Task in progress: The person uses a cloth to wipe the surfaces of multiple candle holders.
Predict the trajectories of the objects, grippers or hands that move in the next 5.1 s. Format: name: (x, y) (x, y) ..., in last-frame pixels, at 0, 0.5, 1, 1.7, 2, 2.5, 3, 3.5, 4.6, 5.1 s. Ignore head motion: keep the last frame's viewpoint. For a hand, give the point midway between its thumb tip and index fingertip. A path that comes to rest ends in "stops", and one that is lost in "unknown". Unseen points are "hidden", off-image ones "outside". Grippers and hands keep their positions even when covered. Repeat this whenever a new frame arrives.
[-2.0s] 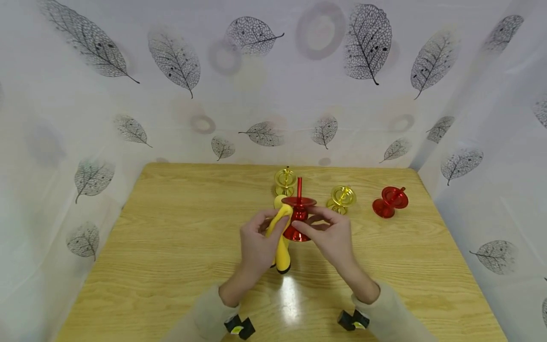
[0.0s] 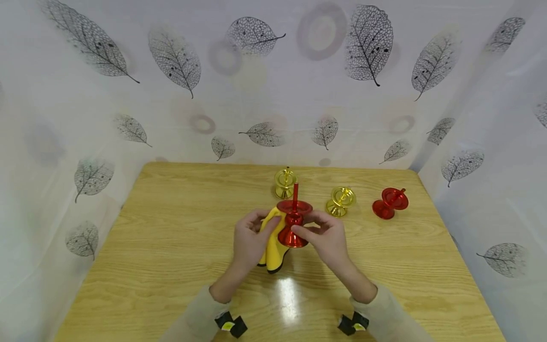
yellow cloth: (273, 241) (269, 240) (246, 228) (220, 218) (220, 218) (219, 219) (220, 219) (219, 220) (225, 223) (224, 222)
red candle holder: (294, 221) (295, 223) (292, 223) (280, 223) (276, 227) (280, 229) (287, 231) stops
left hand: (279, 218) (270, 219) (240, 210) (212, 198) (210, 197) (209, 198) (210, 198) (209, 199) (215, 201) (216, 202)
right hand: (295, 224) (300, 218) (295, 217) (283, 220) (280, 224) (284, 227) (290, 228) (300, 225) (288, 180) (285, 179)

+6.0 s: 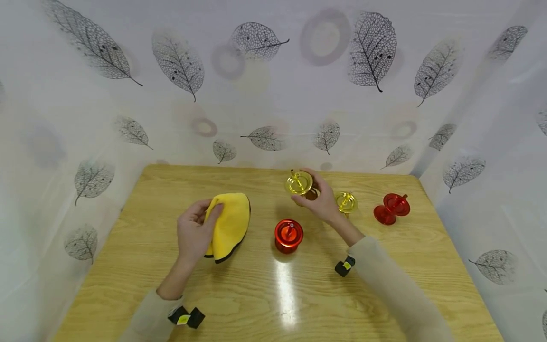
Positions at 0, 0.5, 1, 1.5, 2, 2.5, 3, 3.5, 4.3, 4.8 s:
yellow cloth: (228, 226) (234, 222) (250, 226) (261, 246) (269, 230) (266, 240) (269, 239) (265, 249) (261, 241) (263, 236)
gold candle holder: (301, 186) (309, 197) (307, 219) (295, 235) (295, 237) (298, 233) (296, 236) (296, 233) (292, 236) (291, 238)
left hand: (221, 205) (228, 202) (250, 207) (276, 231) (285, 241) (277, 242) (281, 242) (277, 238) (262, 231) (269, 239)
right hand: (297, 183) (301, 195) (299, 219) (286, 237) (286, 238) (291, 238) (286, 240) (288, 236) (282, 235) (279, 234)

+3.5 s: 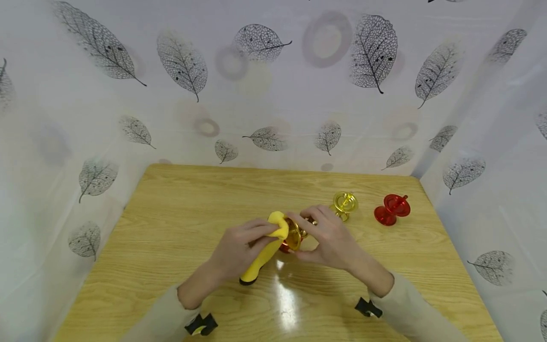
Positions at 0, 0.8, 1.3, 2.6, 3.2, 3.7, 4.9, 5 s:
yellow cloth: (267, 247) (263, 240) (264, 235) (269, 240) (263, 256) (258, 249) (251, 242) (246, 241)
left hand: (278, 237) (264, 229) (271, 237) (275, 237) (279, 239) (264, 229) (255, 221) (251, 220)
right hand: (289, 235) (283, 234) (280, 232) (281, 232) (278, 233) (287, 231) (292, 230) (294, 229)

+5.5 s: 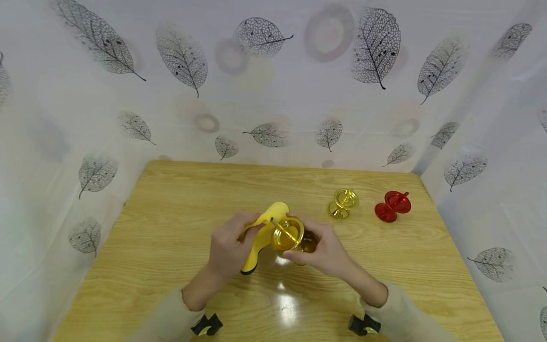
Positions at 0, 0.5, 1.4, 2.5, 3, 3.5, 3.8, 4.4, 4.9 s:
yellow cloth: (263, 234) (273, 232) (271, 243) (259, 248) (263, 237) (269, 225) (265, 228) (264, 252) (263, 228)
left hand: (262, 223) (278, 235) (282, 243) (261, 236) (269, 225) (281, 238) (282, 246) (281, 236) (279, 247)

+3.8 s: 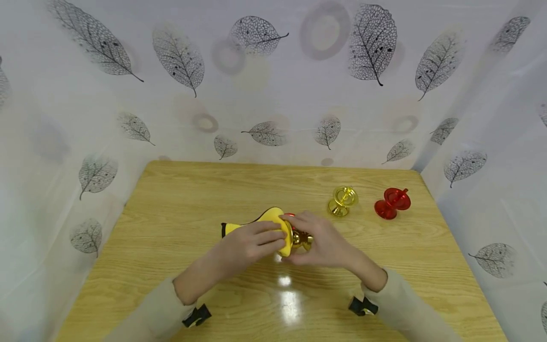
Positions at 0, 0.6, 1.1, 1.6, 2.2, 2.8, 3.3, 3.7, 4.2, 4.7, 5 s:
yellow cloth: (263, 226) (262, 250) (261, 226) (259, 251) (253, 236) (265, 242) (266, 239) (264, 243) (267, 243) stops
gold candle holder: (296, 238) (289, 239) (293, 241) (288, 239) (294, 231) (292, 223) (287, 223) (288, 225) (288, 223) (288, 221) (289, 219)
left hand: (280, 244) (278, 234) (277, 245) (275, 236) (252, 221) (263, 225) (269, 224) (268, 221) (272, 221) stops
right hand: (280, 240) (278, 238) (277, 241) (279, 240) (286, 228) (289, 212) (286, 216) (287, 218) (288, 215) (293, 210) (293, 210)

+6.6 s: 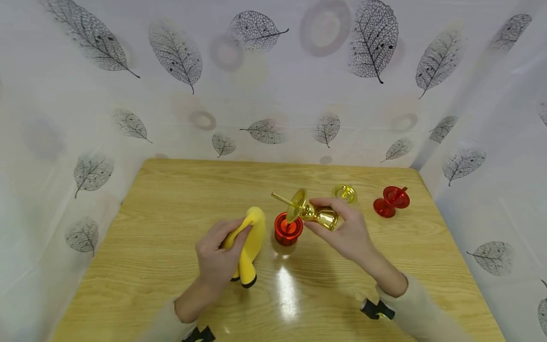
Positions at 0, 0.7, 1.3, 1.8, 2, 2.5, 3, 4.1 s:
yellow cloth: (250, 244) (248, 230) (267, 236) (267, 229) (267, 230) (266, 240) (261, 229) (252, 259)
gold candle holder: (308, 211) (297, 234) (298, 239) (300, 239) (298, 238) (293, 245) (294, 233) (288, 260)
left hand: (249, 225) (260, 217) (281, 233) (280, 246) (281, 246) (277, 242) (276, 251) (273, 242)
right hand: (308, 216) (298, 235) (298, 240) (299, 243) (297, 241) (294, 245) (290, 237) (290, 262)

